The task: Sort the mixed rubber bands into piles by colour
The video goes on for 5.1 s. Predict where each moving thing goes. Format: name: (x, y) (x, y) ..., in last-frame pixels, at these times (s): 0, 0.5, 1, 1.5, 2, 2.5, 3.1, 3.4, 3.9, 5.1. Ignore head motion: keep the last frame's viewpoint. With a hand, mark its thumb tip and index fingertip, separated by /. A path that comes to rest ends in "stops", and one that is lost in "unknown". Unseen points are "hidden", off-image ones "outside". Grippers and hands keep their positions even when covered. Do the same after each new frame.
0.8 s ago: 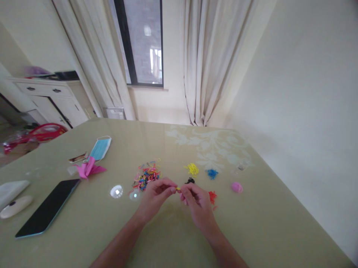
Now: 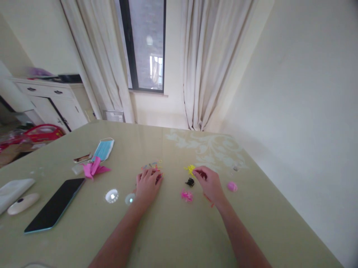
red rubber band: hidden hidden (162, 171) (179, 187) (192, 190) (207, 180) (210, 192) hidden hidden hidden
blue rubber band: hidden hidden hidden hidden hidden hidden hidden (169, 180) (210, 170) hidden
left hand: (160, 177)/(161, 175) (159, 174)/(162, 174) (161, 173)/(163, 173) (179, 187)/(180, 188) (162, 180)/(163, 176) (160, 177)/(163, 177) (161, 171)/(160, 168) (168, 175)/(166, 174) (211, 170)/(210, 171) (162, 177)/(164, 179)
right hand: (193, 170)/(192, 173) (193, 169)/(191, 172) (185, 183)/(182, 184) (182, 187)/(179, 189) (195, 186)/(191, 197) (209, 181)/(206, 182) (212, 191)/(209, 192) stops

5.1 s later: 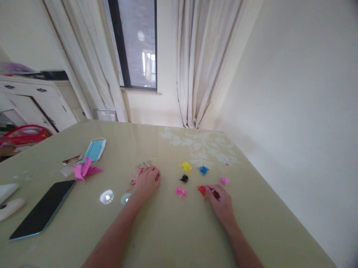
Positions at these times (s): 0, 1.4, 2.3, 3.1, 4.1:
yellow rubber band: hidden (175, 179) (189, 164) hidden hidden
left hand: (157, 176)/(158, 177) (174, 180)/(175, 179) (155, 168)/(157, 166) (159, 176)/(161, 178) (170, 172)/(172, 171)
right hand: (207, 186)/(204, 189) (177, 180)/(175, 179) (189, 166)/(187, 167) (190, 167)/(188, 169) (188, 167)/(186, 167)

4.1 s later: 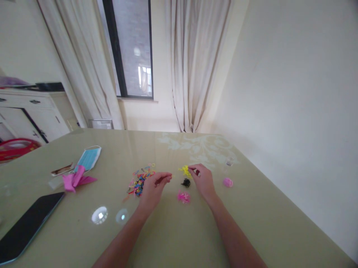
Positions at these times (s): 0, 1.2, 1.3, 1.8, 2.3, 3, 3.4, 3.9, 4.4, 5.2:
pink rubber band: hidden hidden hidden hidden (176, 181) (188, 182) (189, 186) (191, 185) (185, 194) hidden
red rubber band: hidden hidden hidden hidden hidden hidden hidden hidden (168, 178) (178, 188)
left hand: (171, 177)/(172, 176) (156, 182)/(160, 181) (157, 186)/(160, 184) (166, 178)/(168, 181) (174, 181)/(175, 181) (155, 172)/(156, 172) (156, 185)/(158, 189) (159, 178)/(161, 181) (167, 175)/(167, 175) (177, 185)/(176, 185)
right hand: (189, 170)/(186, 171) (192, 173)/(191, 176) (191, 171)/(190, 173) (191, 169)/(188, 168) (177, 182)/(176, 183) (187, 182)/(188, 182) (189, 186)/(191, 185) (190, 184)/(191, 184) (188, 193)/(185, 195) (179, 190)/(179, 191)

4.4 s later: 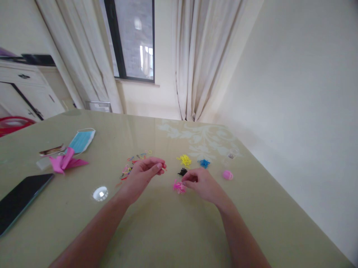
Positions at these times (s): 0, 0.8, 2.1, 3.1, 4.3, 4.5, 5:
red rubber band: (164, 167) (175, 178) (203, 182) hidden hidden hidden hidden
black rubber band: hidden hidden hidden hidden (175, 173) (174, 175) (191, 170)
left hand: (163, 164)/(164, 164) (173, 175)/(173, 175) (149, 169)/(151, 172) (147, 161)/(151, 161) (173, 174)/(173, 176) (172, 171)/(172, 174) (153, 168)/(155, 165)
right hand: (185, 183)/(182, 185) (176, 180)/(175, 181) (204, 180)/(207, 187) (195, 168)/(202, 178) (177, 175)/(175, 176) (178, 173)/(176, 176) (194, 167)/(190, 171)

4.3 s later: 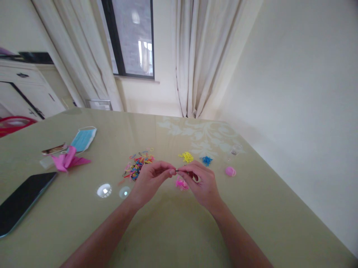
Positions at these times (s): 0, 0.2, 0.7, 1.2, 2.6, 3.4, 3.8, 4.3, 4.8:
black rubber band: (177, 170) (177, 172) (193, 167) (185, 167) hidden hidden hidden hidden hidden
pink rubber band: hidden hidden hidden hidden (186, 172) (181, 178) (183, 178) hidden hidden
red rubber band: hidden hidden hidden hidden hidden hidden hidden (156, 158) (164, 160)
left hand: (176, 171)/(175, 173) (174, 168)/(174, 171) (155, 165)/(157, 163) (155, 161)/(157, 164) (156, 164)/(158, 163) (151, 161)/(157, 160) (153, 158)/(155, 158) (156, 156)/(155, 156) (162, 158)/(161, 157)
right hand: (179, 172)/(177, 173) (180, 170)/(178, 173) (197, 164)/(192, 168) (187, 164)/(185, 168) (188, 167)/(184, 172) (184, 176)/(181, 178) (185, 176)/(182, 180) (183, 172)/(181, 176) (179, 170)/(177, 173)

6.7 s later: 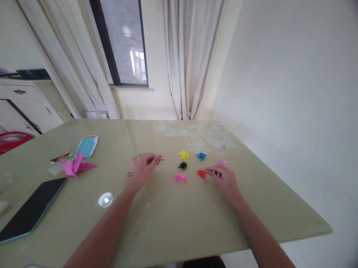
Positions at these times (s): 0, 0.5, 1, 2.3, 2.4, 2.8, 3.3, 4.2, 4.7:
red rubber band: (162, 160) (168, 161) (180, 169) hidden hidden hidden hidden hidden hidden
pink rubber band: hidden hidden hidden hidden hidden hidden (157, 159) (178, 167) (178, 167)
left hand: (160, 155)/(159, 164) (167, 159)/(167, 159) (182, 170)/(180, 169) (156, 160)/(156, 162) (154, 160)/(156, 161) (155, 161)/(157, 161) (156, 160)/(157, 161) (177, 167)/(178, 167) (177, 168)/(177, 168)
right hand: (207, 170)/(204, 172) (204, 173)/(200, 172) (206, 165)/(204, 170) (187, 157)/(186, 161) (180, 156)/(179, 159) (183, 162)/(180, 163) (179, 165)/(177, 168) (181, 165)/(179, 166) (182, 166)/(181, 171)

